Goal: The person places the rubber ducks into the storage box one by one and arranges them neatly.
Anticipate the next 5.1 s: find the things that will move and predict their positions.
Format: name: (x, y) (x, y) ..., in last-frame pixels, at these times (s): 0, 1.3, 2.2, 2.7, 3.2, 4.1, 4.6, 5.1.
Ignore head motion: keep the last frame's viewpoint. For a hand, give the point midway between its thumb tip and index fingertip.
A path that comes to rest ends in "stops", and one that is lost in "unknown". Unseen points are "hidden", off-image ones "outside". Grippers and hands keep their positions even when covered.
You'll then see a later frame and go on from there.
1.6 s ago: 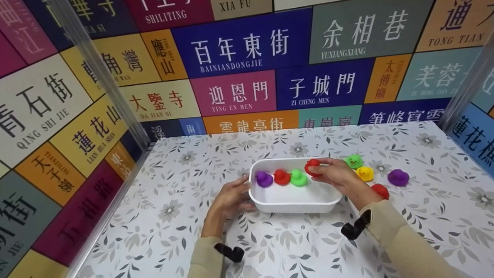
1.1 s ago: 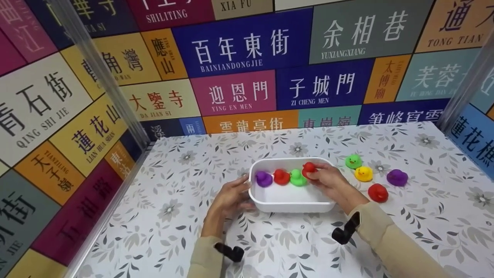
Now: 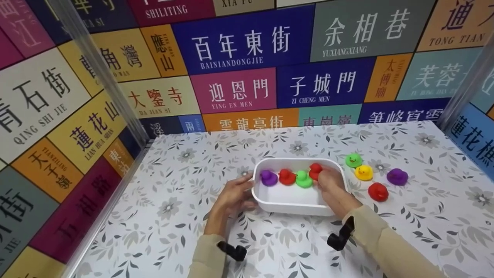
red rubber duck: (316, 171) (323, 175) (326, 181) stops
right hand: (322, 169) (332, 166) (356, 155) (377, 153) (415, 141) (425, 152) (405, 163) (400, 169)

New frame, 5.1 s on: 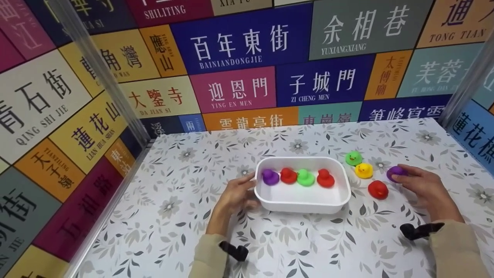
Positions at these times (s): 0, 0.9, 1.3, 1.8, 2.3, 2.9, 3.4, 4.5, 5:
purple rubber duck: (397, 174) (393, 167) (380, 157) (355, 159) (335, 161) (300, 166) (277, 185) (273, 191) (273, 191)
right hand: (400, 167) (395, 160) (381, 148) (359, 154) (338, 157) (304, 162) (282, 180) (278, 182) (292, 171)

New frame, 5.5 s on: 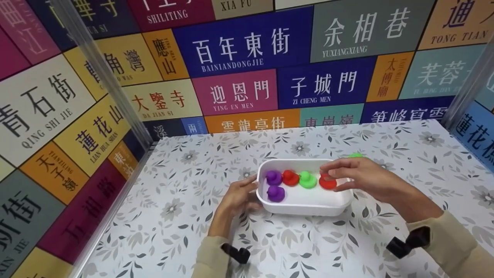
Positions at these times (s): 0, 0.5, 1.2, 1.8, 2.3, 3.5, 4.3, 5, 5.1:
red rubber duck: (379, 191) (379, 191) (379, 191) (379, 191) (378, 192) (351, 174) (311, 179) (288, 192) (287, 194)
right hand: (329, 167) (380, 158) (385, 165) (384, 185) (379, 188) (351, 169) (312, 175) (297, 188) (297, 190)

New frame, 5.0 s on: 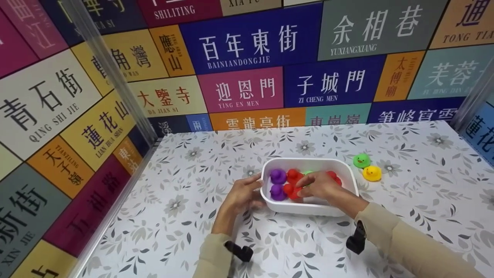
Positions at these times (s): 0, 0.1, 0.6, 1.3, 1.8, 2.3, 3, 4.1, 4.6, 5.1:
yellow rubber duck: (371, 173) (371, 173) (371, 173) (371, 173) (371, 173) (371, 173) (370, 172) (373, 166) (360, 163) (340, 166)
right hand: (302, 187) (302, 190) (304, 189) (321, 165) (358, 148) (375, 151) (375, 161) (373, 161) (359, 157) (340, 161)

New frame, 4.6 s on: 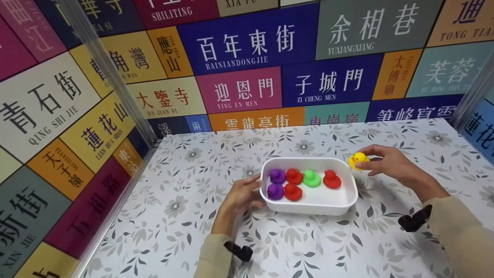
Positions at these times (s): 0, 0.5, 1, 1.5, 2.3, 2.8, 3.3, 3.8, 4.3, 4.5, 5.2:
yellow rubber duck: (358, 161) (338, 165) (321, 176) (313, 188) (311, 194) stops
right hand: (358, 156) (339, 160) (321, 172) (313, 183) (316, 183) (328, 167) (352, 145) (368, 139) (366, 148) stops

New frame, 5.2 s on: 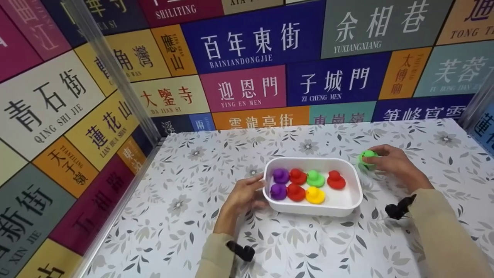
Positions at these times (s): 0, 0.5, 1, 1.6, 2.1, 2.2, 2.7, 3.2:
green rubber duck: (368, 158) (370, 153) (353, 159) (336, 172) (331, 184) (331, 185) (332, 190) hidden
right hand: (369, 151) (366, 144) (349, 152) (334, 166) (329, 179) (330, 181) (334, 187) unknown

